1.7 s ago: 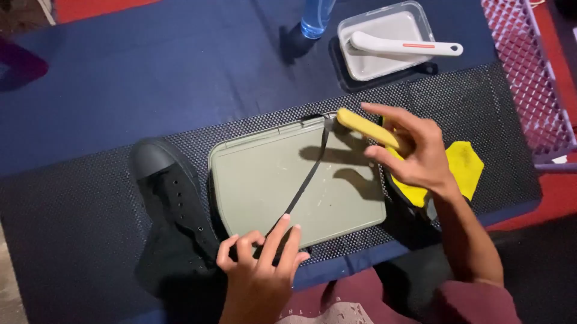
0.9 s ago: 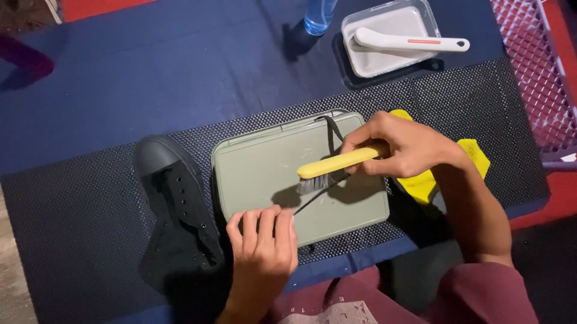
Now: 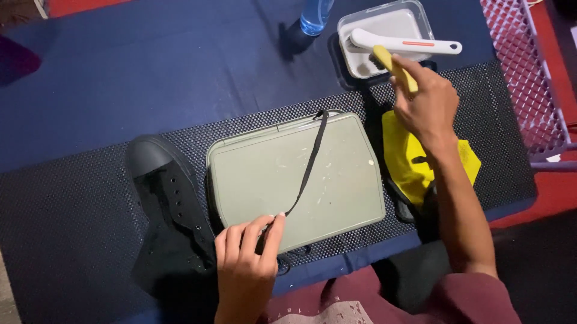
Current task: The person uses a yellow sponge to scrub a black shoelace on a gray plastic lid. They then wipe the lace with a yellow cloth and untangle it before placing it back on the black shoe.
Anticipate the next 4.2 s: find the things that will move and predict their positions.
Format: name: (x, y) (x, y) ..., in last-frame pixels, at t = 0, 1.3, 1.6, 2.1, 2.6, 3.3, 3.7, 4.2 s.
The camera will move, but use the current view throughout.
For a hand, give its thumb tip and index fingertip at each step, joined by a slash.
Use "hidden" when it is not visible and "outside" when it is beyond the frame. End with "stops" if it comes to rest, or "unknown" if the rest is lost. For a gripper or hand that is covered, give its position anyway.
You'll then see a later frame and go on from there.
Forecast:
yellow scrub brush: (398, 72) (308, 225) (315, 216) (321, 208) (327, 204) (346, 169) (323, 199) (396, 70)
black shoelace: (307, 173) (293, 186) (297, 181) (293, 188) (296, 184) (292, 189) (282, 205) (302, 177)
left hand: (266, 224)/(281, 218) (278, 243)/(274, 229) (277, 247)/(274, 229) (267, 256)/(266, 236) (263, 258)/(265, 243) (265, 255)/(266, 241) (265, 257)/(265, 243) (288, 243)/(279, 226)
right hand: (394, 77)/(395, 56) (327, 232)/(302, 222) (340, 224)/(310, 216) (342, 216)/(316, 205) (351, 213)/(323, 203) (355, 177)/(343, 163) (344, 206)/(319, 197) (395, 79)/(394, 59)

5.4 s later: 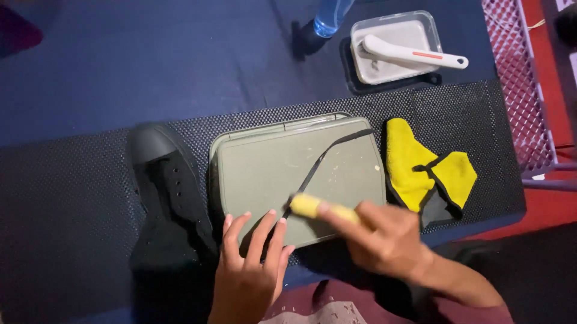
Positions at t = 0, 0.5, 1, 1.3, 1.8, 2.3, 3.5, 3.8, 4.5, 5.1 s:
yellow scrub brush: (328, 211) (347, 184) (362, 161) (355, 176) (360, 168) (384, 123) (338, 149) (334, 147) (340, 188) (341, 195)
black shoelace: (308, 178) (300, 189) (307, 180) (305, 184) (310, 179) (314, 175) (306, 184) (308, 183) (303, 193) (300, 197)
left hand: (289, 244)/(282, 222) (284, 249)/(280, 227) (284, 252)/(282, 228) (282, 247)/(281, 228) (282, 250)/(282, 229) (279, 226)/(279, 229) (270, 222)/(284, 220) (285, 225)/(292, 220) (291, 244)/(290, 218) (285, 254)/(283, 227)
right hand: (351, 222)/(322, 211) (376, 202)/(345, 185) (372, 171)/(362, 156) (380, 191)/(354, 175) (382, 181)/(361, 163) (385, 137)/(378, 105) (349, 142)/(344, 137) (358, 146)/(338, 135) (361, 200)/(338, 184) (364, 210)/(341, 194)

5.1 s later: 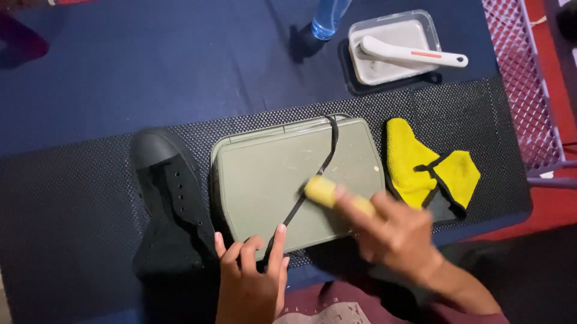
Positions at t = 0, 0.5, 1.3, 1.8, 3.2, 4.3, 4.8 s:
yellow scrub brush: (341, 197) (356, 177) (353, 180) (401, 74) (335, 200) (367, 161) (370, 162)
black shoelace: (300, 200) (301, 197) (302, 197) (312, 182) (298, 202) (308, 188) (310, 188)
left hand: (286, 256)/(283, 229) (276, 272)/(268, 245) (275, 265)/(267, 247) (296, 242)/(284, 225) (301, 252)/(286, 221) (299, 257)/(287, 223) (298, 258)/(290, 222)
right hand: (363, 213)/(340, 196) (370, 190)/(357, 173) (373, 192)/(354, 177) (398, 82)/(401, 61) (356, 210)/(332, 200) (384, 170)/(367, 156) (383, 170)/(371, 156)

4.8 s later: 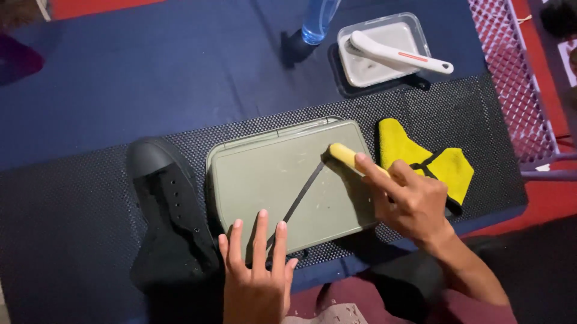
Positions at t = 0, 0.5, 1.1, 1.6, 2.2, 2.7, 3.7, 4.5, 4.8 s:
yellow scrub brush: (361, 163) (360, 167) (356, 171) (340, 156) (343, 158) (327, 149) (339, 197) (345, 190) (362, 168)
black shoelace: (303, 191) (304, 190) (302, 195) (304, 193) (312, 199) (310, 189) (300, 203) (303, 198) (309, 191)
left hand: (295, 261)/(284, 225) (293, 262)/(284, 226) (290, 262)/(284, 228) (296, 226)/(281, 220) (281, 219)/(288, 219) (279, 222)/(288, 221) (281, 239)/(289, 221) stops
right hand: (374, 171)/(361, 157) (378, 177)/(361, 161) (389, 189)/(358, 168) (350, 161)/(339, 150) (376, 168)/(347, 167) (353, 159)/(340, 148) (356, 209)/(335, 196) (369, 204)/(342, 188) (381, 190)/(361, 165)

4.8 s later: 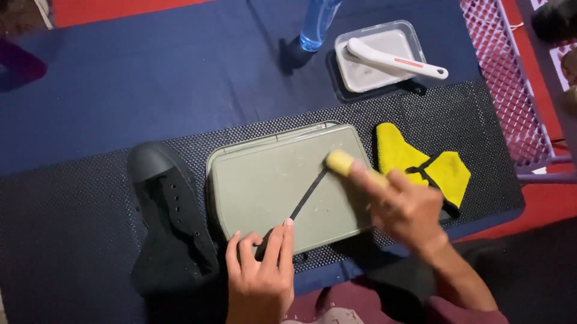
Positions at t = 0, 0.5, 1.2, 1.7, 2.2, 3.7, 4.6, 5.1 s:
yellow scrub brush: (359, 171) (352, 181) (345, 196) (345, 197) (351, 187) (346, 196) (398, 103) (358, 110)
black shoelace: (307, 193) (305, 198) (304, 200) (304, 200) (306, 199) (304, 200) (316, 185) (320, 183)
left hand: (280, 238)/(289, 225) (279, 240)/(289, 224) (280, 239)/(288, 223) (282, 239)/(290, 223) (282, 239)/(290, 222) (290, 242)/(289, 222) (291, 242)/(290, 222) (292, 238)/(297, 223)
right hand: (378, 193)/(358, 168) (374, 200)/(351, 180) (375, 205)/(342, 193) (372, 205)/(342, 194) (377, 200)/(350, 186) (367, 208)/(344, 197) (408, 113)/(397, 100) (377, 112)/(380, 100)

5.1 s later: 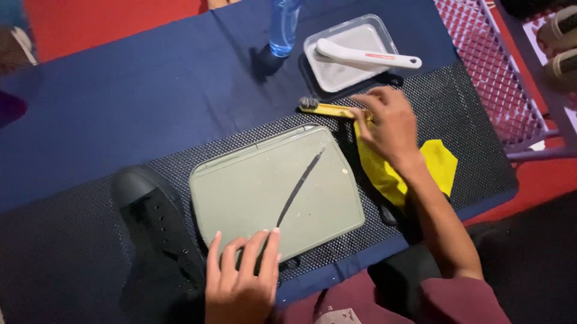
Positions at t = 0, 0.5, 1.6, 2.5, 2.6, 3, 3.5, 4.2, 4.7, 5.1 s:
black shoelace: (296, 191) (305, 180) (301, 222) (283, 233) (282, 235) (253, 204) (270, 258) (256, 215) (261, 218) (248, 197)
yellow cloth: (398, 176) (418, 167) (323, 190) (280, 183) (288, 181) (279, 195) (277, 204) (269, 212) (280, 191) (300, 203)
left hand: (273, 248)/(276, 234) (298, 202)/(288, 196) (296, 177)/(310, 161) (247, 179)/(250, 191) (234, 184)/(242, 190) (171, 190)/(171, 194) (236, 228)/(243, 244) (237, 235)/(209, 203) (232, 225)/(250, 230) (195, 216)/(183, 203)
right hand: (351, 111)/(353, 98) (383, 144)/(384, 145) (331, 185)/(332, 175) (276, 186)/(262, 185) (271, 190)/(260, 186) (294, 193)/(277, 189) (285, 216)/(272, 209) (302, 191)/(292, 190) (288, 204)/(279, 199) (320, 176)/(304, 176)

